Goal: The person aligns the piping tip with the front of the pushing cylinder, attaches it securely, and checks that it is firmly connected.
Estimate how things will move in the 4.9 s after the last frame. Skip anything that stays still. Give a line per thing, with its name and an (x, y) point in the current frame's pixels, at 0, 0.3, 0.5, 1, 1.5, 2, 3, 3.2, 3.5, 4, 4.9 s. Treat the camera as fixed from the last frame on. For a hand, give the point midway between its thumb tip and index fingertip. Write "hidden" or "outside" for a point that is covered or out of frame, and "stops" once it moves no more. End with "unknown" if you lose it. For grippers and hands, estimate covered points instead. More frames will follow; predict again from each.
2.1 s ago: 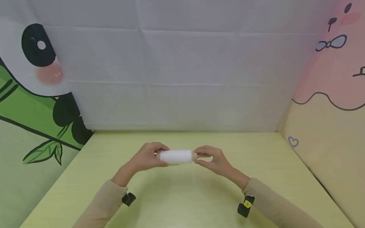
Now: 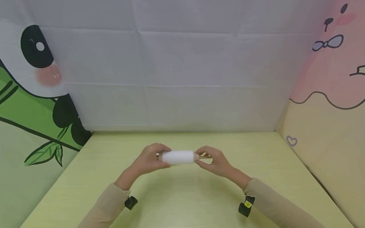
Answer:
long beige piping tip: (202, 157) (203, 157) (202, 157) (201, 158) (200, 159) (201, 159) (204, 150) stops

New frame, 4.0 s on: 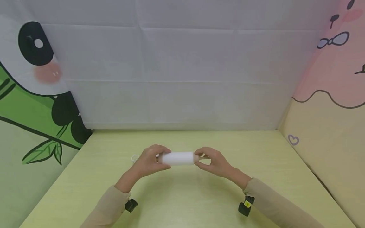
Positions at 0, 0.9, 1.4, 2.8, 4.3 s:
white piping syringe cylinder: (177, 158) (177, 160) (177, 159) (176, 164) (163, 177)
long beige piping tip: (202, 158) (202, 159) (202, 158) (201, 161) (186, 177)
left hand: (165, 160) (165, 161) (165, 161) (165, 165) (151, 177)
right hand: (190, 160) (190, 161) (191, 160) (190, 163) (201, 162)

